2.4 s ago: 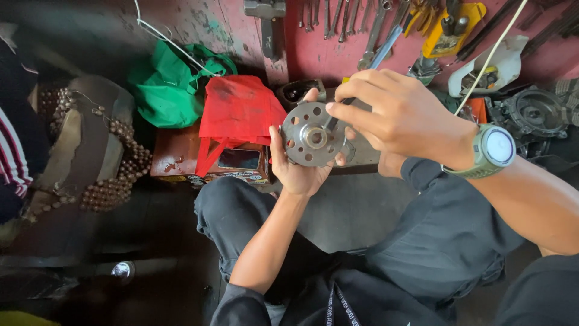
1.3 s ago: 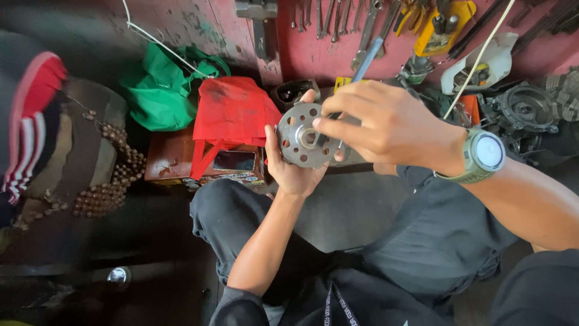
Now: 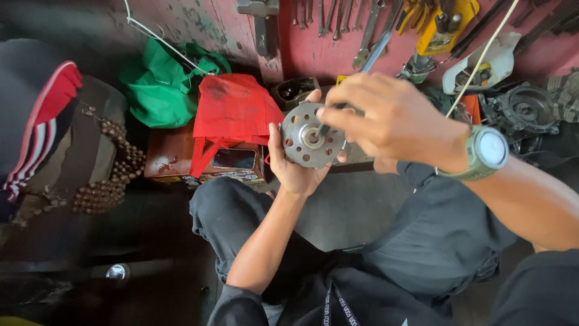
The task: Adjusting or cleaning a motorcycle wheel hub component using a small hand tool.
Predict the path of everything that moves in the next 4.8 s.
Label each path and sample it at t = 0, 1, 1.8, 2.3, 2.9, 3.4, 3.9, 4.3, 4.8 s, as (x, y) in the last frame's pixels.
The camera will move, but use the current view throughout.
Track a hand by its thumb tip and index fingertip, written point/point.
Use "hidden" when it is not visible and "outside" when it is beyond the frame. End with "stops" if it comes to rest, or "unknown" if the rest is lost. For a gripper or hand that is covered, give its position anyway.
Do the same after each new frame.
slim metal file with blue end: (356, 84) (357, 69) (345, 85) (354, 64) (345, 86) (357, 70) (343, 88) (348, 83) (350, 84)
right hand: (344, 123)/(326, 109) (350, 112)/(328, 101) (342, 128)/(320, 117) (347, 117)/(328, 101) (347, 125)/(322, 118) (347, 118)/(327, 103) (348, 129)/(323, 118) (348, 121)/(324, 108) (346, 124)/(322, 112)

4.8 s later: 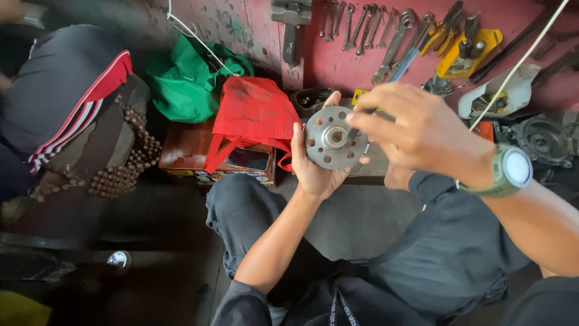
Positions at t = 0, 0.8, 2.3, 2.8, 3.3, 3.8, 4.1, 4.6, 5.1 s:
slim metal file with blue end: (383, 92) (375, 100) (378, 94) (388, 81) (376, 96) (371, 99) (375, 96) (372, 97) (382, 85)
right hand: (373, 131)/(353, 117) (368, 141)/(346, 124) (370, 131)/(351, 117) (374, 126)/(355, 108) (366, 140)/(345, 121) (363, 140)/(342, 121) (363, 134)/(346, 118) (367, 139)/(343, 122) (369, 126)/(349, 110)

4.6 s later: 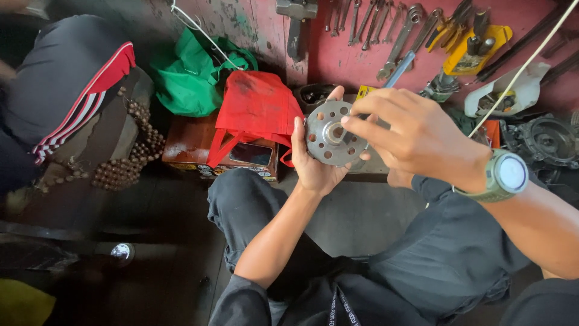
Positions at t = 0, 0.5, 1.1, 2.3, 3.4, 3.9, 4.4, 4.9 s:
slim metal file with blue end: (378, 95) (388, 84) (377, 98) (380, 94) (380, 94) (387, 85) (376, 97) (388, 83)
right hand: (371, 138)/(348, 120) (375, 125)/(355, 108) (366, 142)/(346, 123) (364, 126)/(352, 115) (372, 128)/(349, 114) (370, 120)/(357, 106) (366, 137)/(344, 120) (370, 118)/(355, 105)

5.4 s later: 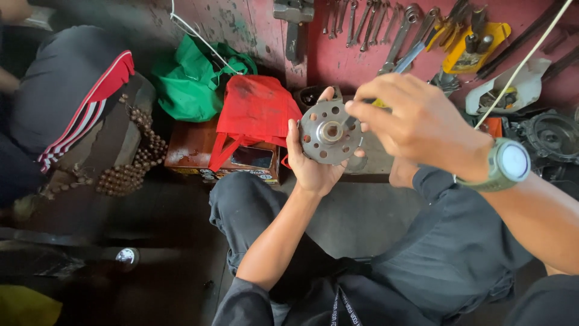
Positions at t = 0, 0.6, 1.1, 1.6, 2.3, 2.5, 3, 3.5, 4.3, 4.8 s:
slim metal file with blue end: (385, 84) (379, 88) (382, 82) (376, 93) (379, 88) (377, 90) (378, 90) (376, 85) (371, 88) (370, 94)
right hand: (369, 118)/(354, 106) (366, 123)/(347, 109) (367, 115)/(353, 103) (369, 129)/(346, 112) (367, 120)/(351, 109) (370, 124)/(349, 111) (373, 125)/(349, 109) (365, 118)/(349, 105) (363, 120)/(343, 108) (364, 126)/(343, 116)

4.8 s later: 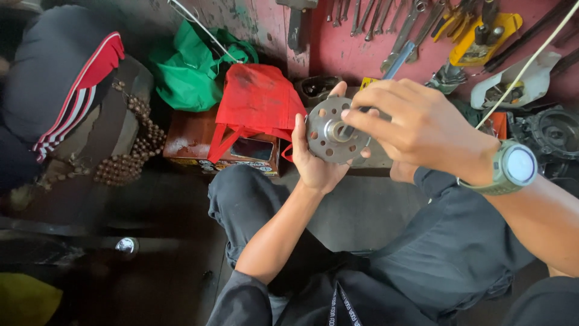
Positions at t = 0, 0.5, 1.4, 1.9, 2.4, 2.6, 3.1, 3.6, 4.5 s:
slim metal file with blue end: (379, 88) (386, 85) (394, 79) (379, 95) (387, 83) (377, 93) (380, 84) (390, 85) (395, 103)
left hand: (300, 113)/(342, 84) (300, 113)/(341, 86) (293, 116)/(336, 86) (297, 115)/(340, 85) (296, 116)/(337, 86) (295, 115)/(339, 86) (296, 115)/(340, 84) (301, 119)/(348, 91) (313, 114)/(355, 90)
right hand: (371, 122)/(349, 111) (376, 126)/(353, 107) (378, 114)/(357, 98) (368, 136)/(344, 121) (372, 124)/(350, 108) (365, 138)/(343, 122) (360, 128)/(342, 111) (375, 110)/(360, 102) (380, 120)/(367, 109)

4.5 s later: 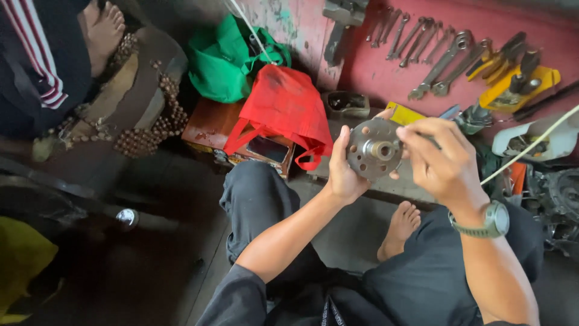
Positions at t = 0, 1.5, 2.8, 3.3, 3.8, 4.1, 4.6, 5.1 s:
round perforated metal hub disc: (375, 149) (381, 155) (379, 150) (379, 150) (377, 149) (382, 147) (386, 154) (398, 153)
slim metal file with blue end: (430, 129) (443, 142) (445, 141) (441, 141) (436, 138) (423, 147) (418, 172) (427, 178)
left hand: (346, 125)/(391, 110) (351, 130)/(392, 119) (348, 126)/(393, 113) (349, 128)/(393, 114) (347, 127)/(388, 113) (350, 132)/(384, 107) (349, 146)/(380, 110) (397, 166)/(397, 116)
right hand: (411, 143)/(401, 131) (415, 156)/(408, 148) (423, 139)/(415, 136) (416, 149)/(404, 150) (425, 140)/(417, 134) (420, 153)/(416, 145) (386, 174)/(405, 149) (400, 169)/(413, 146)

